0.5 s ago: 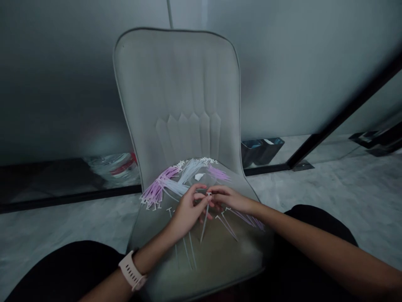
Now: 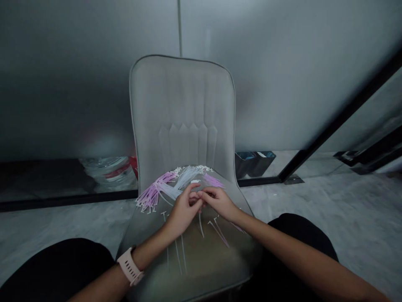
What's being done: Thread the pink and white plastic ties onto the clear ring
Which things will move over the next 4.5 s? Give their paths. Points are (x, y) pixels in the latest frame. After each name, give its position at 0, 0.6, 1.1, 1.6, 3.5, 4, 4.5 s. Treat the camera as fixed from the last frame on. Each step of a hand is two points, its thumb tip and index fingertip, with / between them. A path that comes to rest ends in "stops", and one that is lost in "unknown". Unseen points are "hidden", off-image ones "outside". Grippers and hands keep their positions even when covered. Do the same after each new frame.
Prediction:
pale pink plastic tie: (201, 220) (197, 217) (196, 215) (219, 177) hidden hidden hidden
left hand: (204, 198)/(201, 187) (203, 197)/(200, 189) (208, 197)/(200, 188) (215, 236)/(218, 229) (215, 239)/(218, 229) (215, 239)/(219, 230) (215, 241)/(215, 238)
right hand: (196, 194)/(198, 201) (201, 192)/(206, 197) (202, 191)/(205, 197) (217, 160)/(217, 167) unknown

